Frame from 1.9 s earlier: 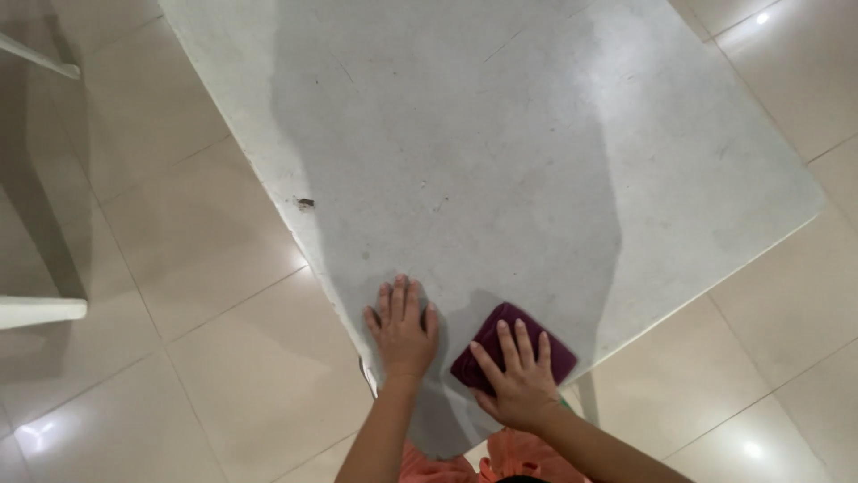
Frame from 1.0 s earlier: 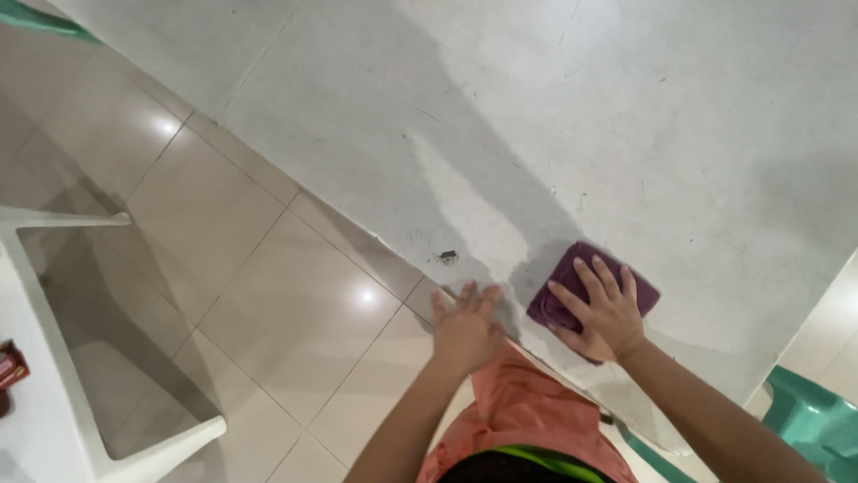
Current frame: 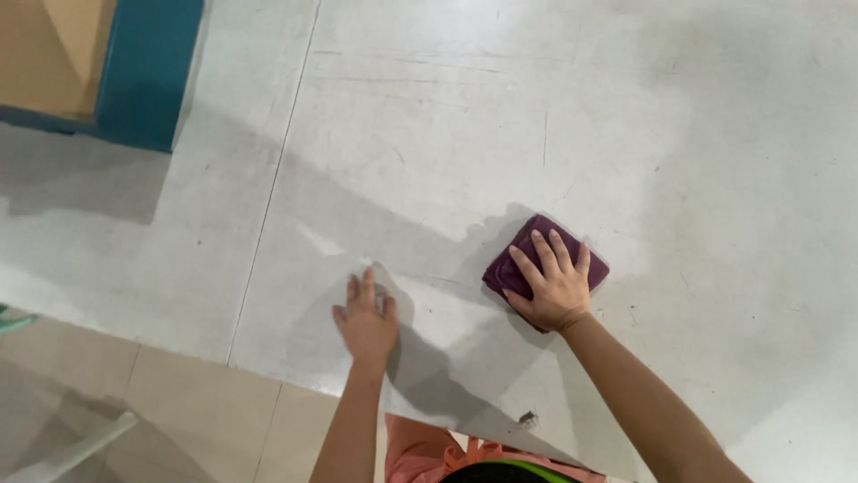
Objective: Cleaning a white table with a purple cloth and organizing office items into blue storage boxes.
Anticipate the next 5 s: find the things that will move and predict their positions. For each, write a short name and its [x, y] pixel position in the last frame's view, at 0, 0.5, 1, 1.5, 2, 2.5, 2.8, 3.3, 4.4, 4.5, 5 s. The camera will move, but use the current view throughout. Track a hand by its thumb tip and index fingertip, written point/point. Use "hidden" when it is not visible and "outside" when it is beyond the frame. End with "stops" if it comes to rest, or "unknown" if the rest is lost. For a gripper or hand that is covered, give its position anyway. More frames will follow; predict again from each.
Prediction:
folded purple cloth: [544, 271] [546, 239] [580, 227] [546, 144] [422, 120] [290, 118] [286, 116] [354, 238] [408, 170] stops
left hand: [388, 300]/[366, 272] [288, 191]/[267, 171] [288, 163]/[266, 137] [288, 158]/[265, 131] [271, 153]/[254, 126] [260, 157]/[244, 126] [256, 157]/[243, 129] stops
right hand: [506, 296]/[509, 253] [509, 247]/[529, 211] [547, 223]/[581, 193] [513, 138]/[553, 110] [388, 124]/[416, 89] [259, 129]/[276, 91] [254, 131]/[269, 92] [326, 255]/[336, 217] [380, 182]/[396, 147] stops

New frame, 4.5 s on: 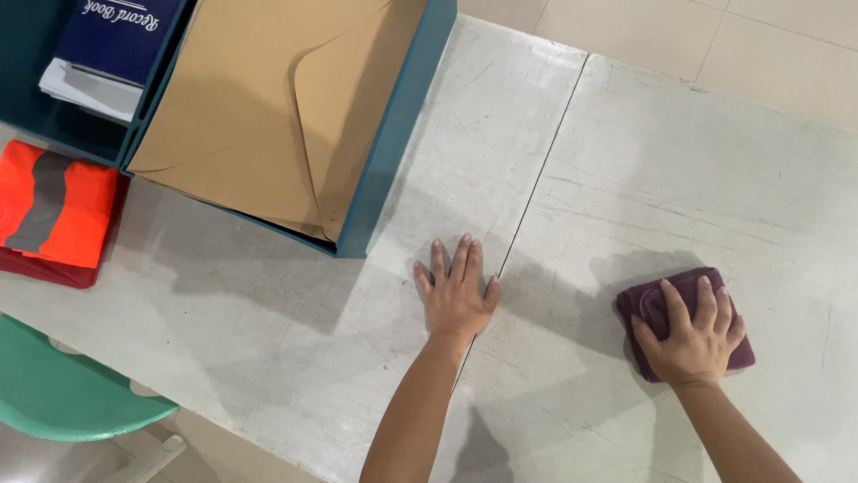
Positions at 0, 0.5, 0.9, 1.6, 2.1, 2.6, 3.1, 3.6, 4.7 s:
folded purple cloth: [685, 323] [686, 322] [686, 321] [687, 319] [687, 319] [687, 318] [686, 319] [687, 318] [696, 302]
right hand: [635, 325]/[663, 287] [636, 324]/[663, 285] [636, 323]/[664, 285] [637, 322]/[664, 282] [637, 321]/[664, 283] [636, 321]/[664, 282] [636, 321]/[663, 283] [636, 320]/[664, 282] [645, 299]/[672, 261]

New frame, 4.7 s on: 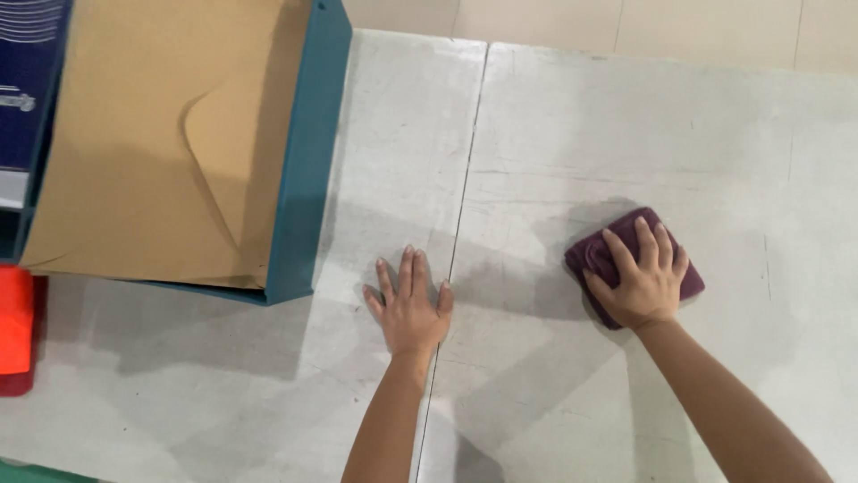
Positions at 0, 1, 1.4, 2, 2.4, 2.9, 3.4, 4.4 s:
folded purple cloth: [634, 267] [756, 350] [797, 303] [778, 267] [841, 162] [777, 107] [578, 163] [496, 344]
left hand: [442, 286]/[417, 252] [453, 273]/[427, 244] [455, 280]/[427, 251] [536, 232]/[506, 199] [567, 212]/[539, 176] [576, 205]/[544, 171] [558, 217]/[534, 166] [535, 357]/[517, 297]
right hand: [588, 274]/[605, 232] [702, 368]/[717, 319] [735, 318]/[761, 269] [729, 269]/[756, 225] [782, 163]/[819, 122] [722, 106]/[758, 62] [536, 175]/[554, 128] [442, 342]/[469, 292]

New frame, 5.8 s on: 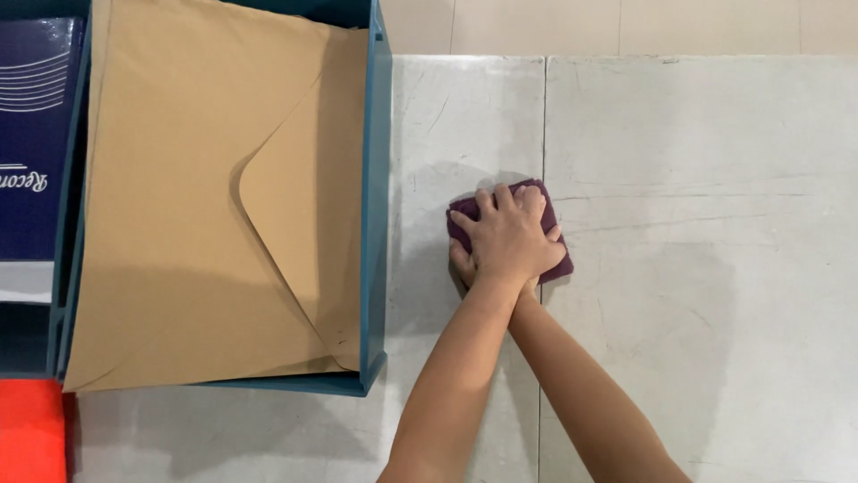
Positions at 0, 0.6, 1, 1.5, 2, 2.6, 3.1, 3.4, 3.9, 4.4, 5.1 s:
folded purple cloth: [508, 237] [512, 233] [514, 232] [512, 231] [512, 230] [511, 231] [510, 228] [510, 228] [510, 228] [509, 194] [521, 71]
left hand: [553, 240]/[528, 204] [556, 233]/[533, 199] [556, 233]/[533, 198] [555, 231]/[532, 197] [554, 231]/[531, 194] [555, 230]/[530, 195] [555, 228]/[530, 193] [554, 228]/[530, 192] [556, 226]/[530, 190] [553, 189]/[529, 156] [562, 52]/[546, 57]
right hand: [453, 250]/[465, 218] [455, 244]/[470, 211] [456, 243]/[478, 213] [455, 244]/[479, 206] [455, 242]/[475, 214] [455, 244]/[477, 213] [455, 242]/[478, 206] [455, 239]/[476, 210] [454, 242]/[479, 213] [455, 208]/[475, 183] [472, 86]/[484, 50]

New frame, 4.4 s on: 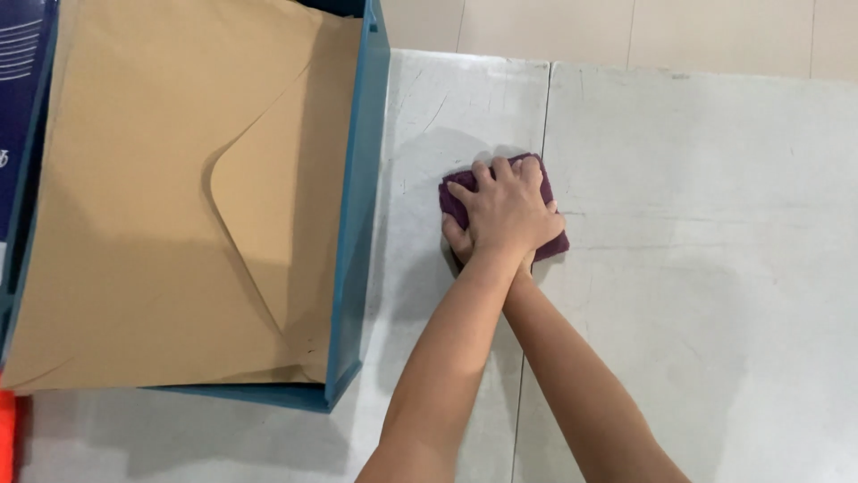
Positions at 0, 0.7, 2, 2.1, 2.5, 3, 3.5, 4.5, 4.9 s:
folded purple cloth: [503, 213] [523, 81] [482, 147] [475, 162] [443, 277] outside outside outside outside
left hand: [550, 212]/[527, 174] [568, 64]/[551, 68] [543, 150]/[519, 113] [532, 170]/[508, 130] [506, 291]/[481, 244] outside/[469, 464] outside outside outside
right hand: [444, 225]/[467, 199] [470, 94]/[486, 56] [436, 190]/[431, 148] [428, 208]/[424, 166] [397, 326]/[394, 277] outside/[377, 451] outside outside outside

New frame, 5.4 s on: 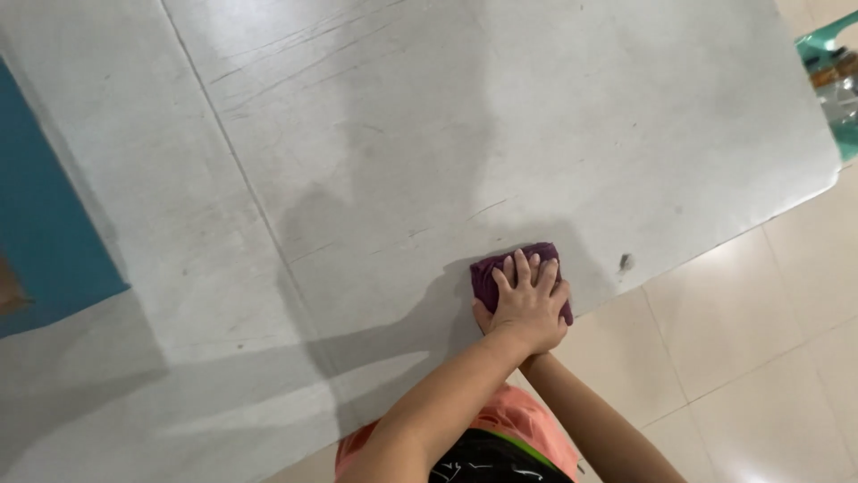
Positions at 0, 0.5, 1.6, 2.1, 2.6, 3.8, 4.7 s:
folded purple cloth: [521, 293] [318, 353] [283, 458] [322, 350] [305, 273] [296, 264] [212, 207]
left hand: [558, 321]/[559, 284] [357, 364]/[336, 320] outside unknown
right hand: [476, 303]/[507, 259] [274, 398]/[263, 351] outside/[232, 468] [300, 387]/[281, 340] [268, 302]/[268, 248] [272, 291]/[263, 237] [192, 247]/[166, 195]

